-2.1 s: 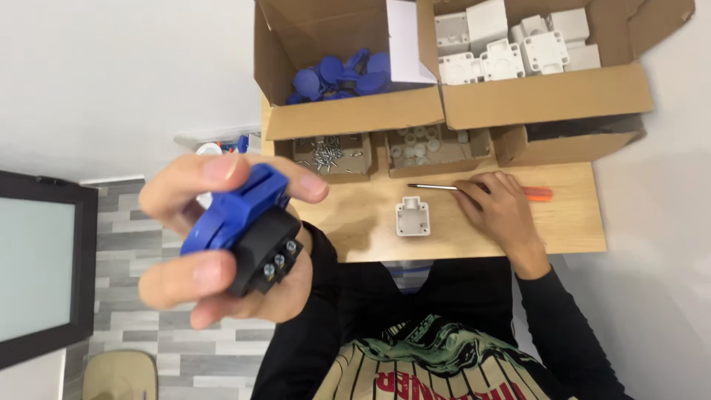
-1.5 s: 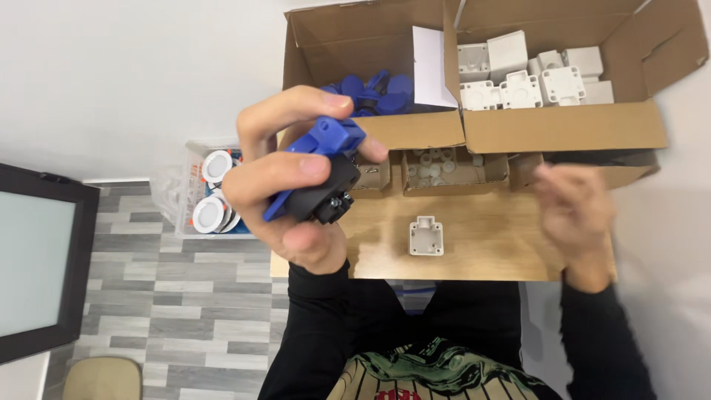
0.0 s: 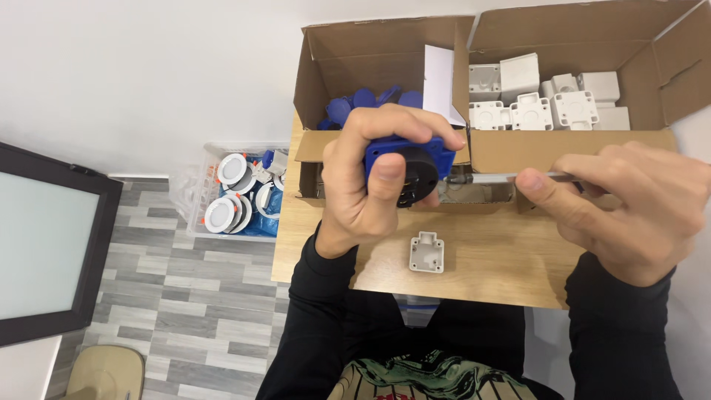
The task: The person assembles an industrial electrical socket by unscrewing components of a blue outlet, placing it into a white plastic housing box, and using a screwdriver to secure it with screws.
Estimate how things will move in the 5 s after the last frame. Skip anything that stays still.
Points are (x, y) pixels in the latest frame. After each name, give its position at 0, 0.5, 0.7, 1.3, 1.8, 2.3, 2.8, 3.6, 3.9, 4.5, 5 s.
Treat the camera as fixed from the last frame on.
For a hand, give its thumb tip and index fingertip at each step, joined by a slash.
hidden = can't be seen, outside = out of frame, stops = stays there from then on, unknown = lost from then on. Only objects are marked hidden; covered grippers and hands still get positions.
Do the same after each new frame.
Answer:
blue and black socket outlet: (409, 169) (444, 169) (441, 165) (443, 174) (427, 172) (412, 158) (426, 167) (437, 180) (439, 176) (424, 170) (412, 170)
orange-handled screwdriver: (583, 178) (611, 179) (602, 179) (598, 175) (596, 170) (548, 158) (592, 171) (594, 187) (604, 182) (564, 169) (613, 188)
left hand: (390, 158)/(420, 139) (506, 190)/(473, 145) (488, 170)/(466, 143) (489, 165)/(485, 149) (472, 164)/(462, 157) (453, 153)/(440, 144) (477, 161)/(458, 153) (488, 186)/(469, 161) (491, 183)/(471, 161) (473, 177)/(453, 155) (483, 186)/(444, 155)
right hand: (525, 166)/(565, 191) (577, 157)/(550, 174) (604, 153)/(539, 172) (592, 145)/(531, 169) (553, 157)/(509, 166) (534, 134)/(481, 152) (550, 141)/(503, 161) (565, 159)/(511, 179) (552, 164)/(512, 172) (549, 142)/(487, 162) (564, 171)/(531, 181)

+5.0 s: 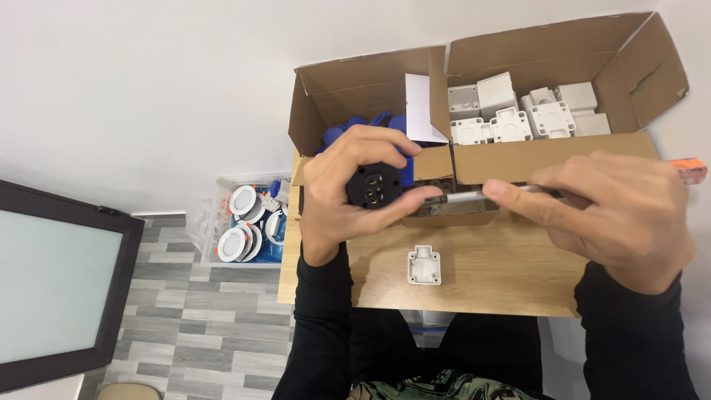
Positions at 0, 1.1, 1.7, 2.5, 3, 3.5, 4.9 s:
blue and black socket outlet: (378, 183) (396, 173) (387, 177) (320, 138) (351, 233) (330, 205) (422, 194)
orange-handled screwdriver: (564, 187) (554, 175) (541, 179) (636, 316) (590, 323) (597, 297) (515, 238)
left hand: (441, 193)/(403, 168) (447, 177)/(417, 157) (437, 181)/(411, 159) (371, 135)/(318, 97) (407, 256)/(376, 208) (307, 222)/(349, 172) (392, 181)/(452, 147)
right hand: (523, 176)/(491, 187) (489, 159)/(461, 173) (503, 157)/(463, 170) (637, 359)/(651, 341) (558, 339)/(578, 354) (564, 342)/(543, 330) (436, 214)/(449, 192)

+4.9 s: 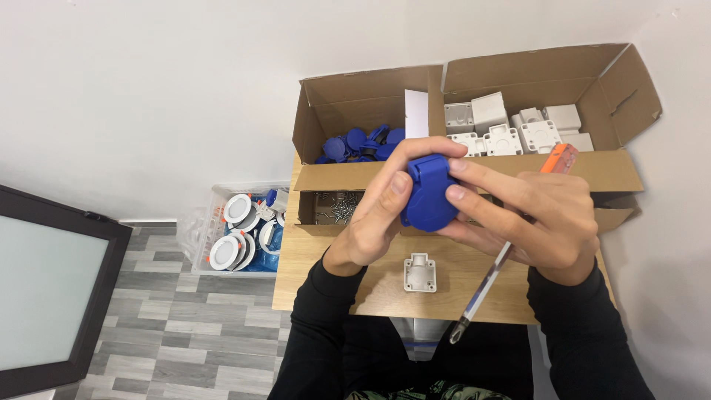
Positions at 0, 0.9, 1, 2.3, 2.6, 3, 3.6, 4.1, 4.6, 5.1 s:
left hand: (405, 177)/(457, 151) (415, 191)/(457, 156) stops

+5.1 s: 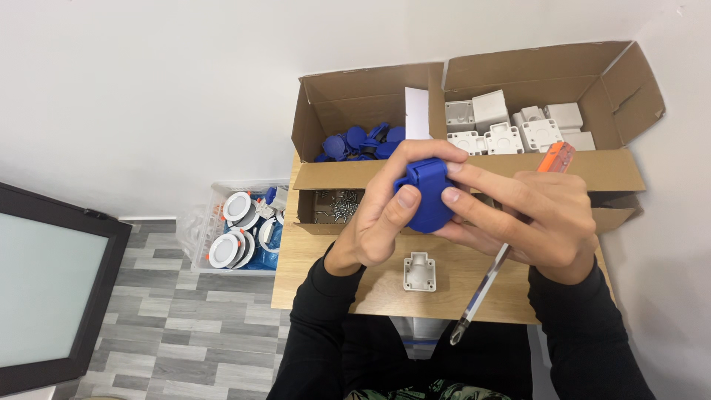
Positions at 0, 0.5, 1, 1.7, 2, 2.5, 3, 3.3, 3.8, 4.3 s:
blue and black socket outlet: (428, 194) (428, 194) (426, 191) (426, 199) (448, 205) (450, 194) (421, 199) (415, 192) (406, 166) (424, 151)
orange-handled screwdriver: (515, 237) (515, 237) (509, 235) (492, 221) (523, 227) (558, 187) (500, 225) (491, 221) (498, 206) (506, 171)
left hand: (414, 191)/(457, 154) (415, 191)/(458, 154) (413, 189)/(454, 152) (406, 183)/(444, 154) (412, 201)/(455, 170) (427, 207)/(468, 179) (390, 189)/(435, 155) (406, 195)/(438, 151) (424, 177)/(433, 129) (444, 156)/(430, 114)
right hand: (438, 216)/(449, 195) (439, 214)/(450, 195) (433, 211)/(448, 191) (429, 234)/(437, 175) (484, 222)/(460, 186) (523, 179)/(489, 153) (456, 222)/(453, 190) (422, 209)/(442, 188) (428, 201)/(450, 160) (450, 153)/(454, 120)

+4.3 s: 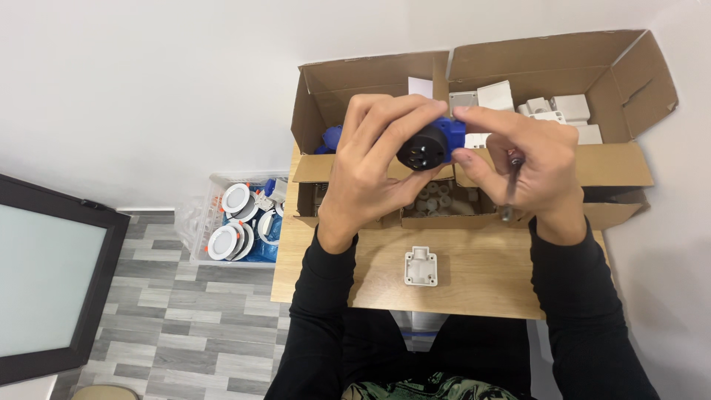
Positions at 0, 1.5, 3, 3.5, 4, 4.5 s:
blue and black socket outlet: (431, 144) (446, 138) (359, 106) hidden hidden hidden
orange-handled screwdriver: (515, 167) (536, 170) (434, 254) (440, 257) (497, 202) (545, 194)
white plastic housing box: (420, 267) (420, 267) hidden (418, 272) (438, 181) (475, 159)
left hand: (452, 150)/(439, 106) (445, 172)/(436, 101) (378, 122)/(366, 90) (364, 101)/(354, 85) (412, 131)/(420, 100) (455, 173)/(473, 107)
right hand: (457, 147)/(462, 113) (472, 157)/(485, 123) (402, 291)/(406, 258) (425, 282)/(412, 259) (442, 218)/(439, 164) (460, 198)/(491, 135)

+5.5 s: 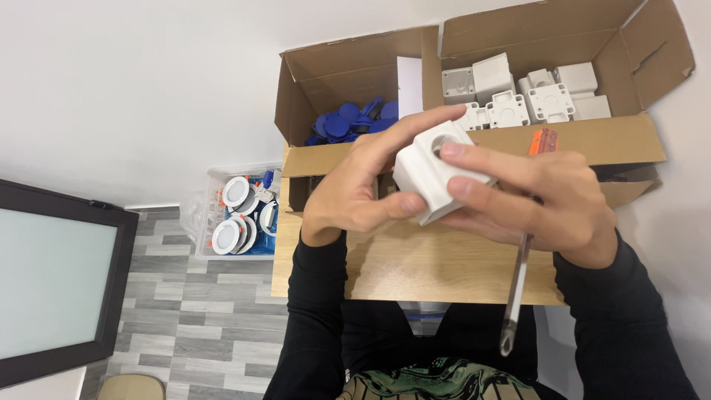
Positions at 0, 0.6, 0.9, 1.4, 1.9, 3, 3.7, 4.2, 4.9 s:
orange-handled screwdriver: (528, 231) (515, 237) (542, 214) (536, 197) (551, 200) (546, 204) (544, 206) (544, 211) hidden
white plastic housing box: (441, 172) (420, 188) (417, 164) (445, 164) (456, 153) (448, 142) (448, 144) (447, 146) (608, 35)
left hand: (420, 199)/(455, 110) (394, 201)/(431, 132) (407, 213)/(393, 127) (423, 202)/(410, 171) (428, 200)/(424, 106) (438, 203)/(419, 114) (438, 207)/(419, 114) (442, 206)/(422, 115) (442, 164)/(411, 87)
right hand: (440, 202)/(457, 180) (465, 193)/(433, 231) (473, 180)/(483, 144) (449, 209)/(482, 123) (458, 179)/(482, 138) (456, 184)/(484, 149) (455, 184)/(484, 149) (451, 186)/(482, 146) (578, 46)/(625, 8)

